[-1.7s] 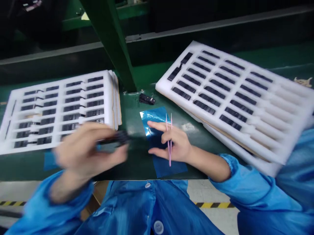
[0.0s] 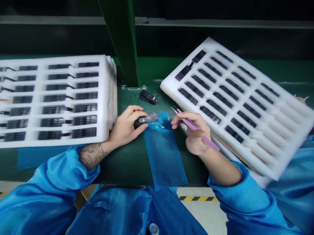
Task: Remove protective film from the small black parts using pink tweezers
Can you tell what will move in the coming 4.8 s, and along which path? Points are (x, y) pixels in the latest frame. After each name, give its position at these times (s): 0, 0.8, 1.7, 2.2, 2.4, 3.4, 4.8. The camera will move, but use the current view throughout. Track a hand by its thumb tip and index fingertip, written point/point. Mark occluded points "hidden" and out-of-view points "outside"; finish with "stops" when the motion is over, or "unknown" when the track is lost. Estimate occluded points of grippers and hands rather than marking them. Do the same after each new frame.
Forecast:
pink tweezers: (196, 129) (178, 125) (175, 122) (184, 116) (184, 116) (180, 114) (164, 126)
left hand: (147, 124)/(147, 116) (152, 129)/(152, 124) (152, 128)/(153, 125) (151, 125)/(151, 120) (150, 123)/(150, 123) stops
right hand: (194, 133)/(174, 117) (159, 130)/(161, 125) (157, 125)/(160, 124) (166, 115)/(171, 115) (165, 114)/(170, 114) (162, 113)/(166, 114) (157, 124)/(155, 122)

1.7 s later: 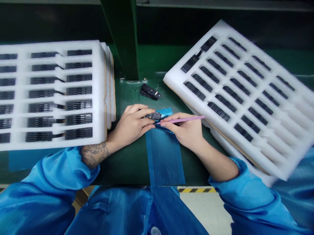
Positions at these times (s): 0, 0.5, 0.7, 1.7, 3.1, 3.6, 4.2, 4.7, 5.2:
pink tweezers: (181, 120) (191, 113) (191, 113) (187, 111) (168, 124) (182, 123) (187, 123) (183, 126) (180, 123)
stack of small black parts: (153, 117) (152, 117) (153, 117) (154, 116) (154, 116) (151, 111) (146, 110) (151, 118) (150, 119)
left hand: (154, 126)/(155, 123) (153, 123)/(153, 117) (152, 121)/(152, 121) (152, 121)/(154, 118) (152, 122)/(154, 120) (147, 116)/(150, 118) (151, 126)/(152, 114) (156, 138)/(155, 123) (153, 131)/(153, 124)
right hand: (160, 123)/(163, 122) (171, 112)/(175, 112) (170, 111)/(174, 111) (166, 110)/(170, 111) (159, 122)/(158, 120) (176, 119)/(172, 118) (172, 120)/(163, 123) (169, 124)/(163, 131) (164, 130)/(164, 123)

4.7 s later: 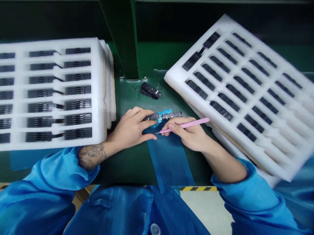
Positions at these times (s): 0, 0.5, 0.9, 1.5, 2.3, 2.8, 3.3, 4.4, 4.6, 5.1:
pink tweezers: (184, 125) (181, 123) (180, 122) (180, 122) (187, 115) (186, 114) (185, 115) (184, 116) (189, 121) (182, 124)
left hand: (157, 138)/(155, 123) (154, 130)/(154, 124) (154, 131)/(153, 124) (154, 130)/(153, 124) (151, 126)/(155, 122) (152, 125)/(156, 122) (152, 125)/(156, 122) (149, 123)/(154, 122) (153, 129)/(155, 119) (154, 131)/(155, 121)
right hand: (169, 124)/(164, 130) (164, 129)/(164, 123) (164, 125)/(164, 123) (163, 126)/(164, 124) (170, 112)/(170, 114) (169, 112)/(169, 114) (169, 113)/(169, 114) (182, 117)/(177, 117) (180, 125)/(170, 116) (167, 128)/(166, 122)

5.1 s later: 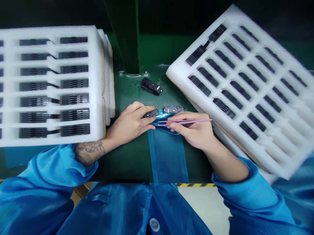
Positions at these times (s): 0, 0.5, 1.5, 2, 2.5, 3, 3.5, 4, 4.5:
pink tweezers: (184, 122) (188, 115) (191, 115) (191, 115) (191, 115) (192, 114) (190, 112) (188, 111) (187, 111)
right hand: (167, 125)/(167, 120) (174, 115)/(173, 117) (174, 117)/(174, 118) (174, 117)/(174, 118) (173, 117)/(174, 119) (174, 115)/(175, 117) (173, 109)/(173, 111) stops

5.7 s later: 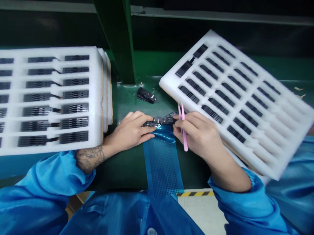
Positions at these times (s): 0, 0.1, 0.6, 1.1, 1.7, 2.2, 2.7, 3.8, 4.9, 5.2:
pink tweezers: (183, 127) (185, 126) (172, 124) (186, 127) (187, 126) (182, 122) (182, 122) (181, 121) (185, 126) (165, 130)
right hand: (175, 126)/(172, 129) (181, 124)/(178, 127) (170, 125)/(168, 126) (176, 128)/(167, 121) (171, 128)/(167, 124) (168, 125)/(166, 124) (167, 125)/(165, 125) (165, 120)/(163, 121) (169, 123)/(164, 119) (158, 129)/(157, 131)

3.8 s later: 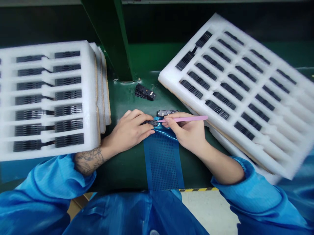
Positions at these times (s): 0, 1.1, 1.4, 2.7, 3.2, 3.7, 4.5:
pink tweezers: (183, 119) (187, 124) (166, 129) (185, 124) (187, 122) (187, 125) (184, 125)
left hand: (153, 132)/(152, 128) (154, 133)/(153, 128) (154, 135)/(154, 129) stops
right hand: (165, 119)/(164, 119) (170, 122)/(164, 117) (159, 128)/(157, 130) (167, 129)/(165, 124) (169, 126)/(167, 125) (167, 131)/(165, 129) (165, 130)/(164, 128)

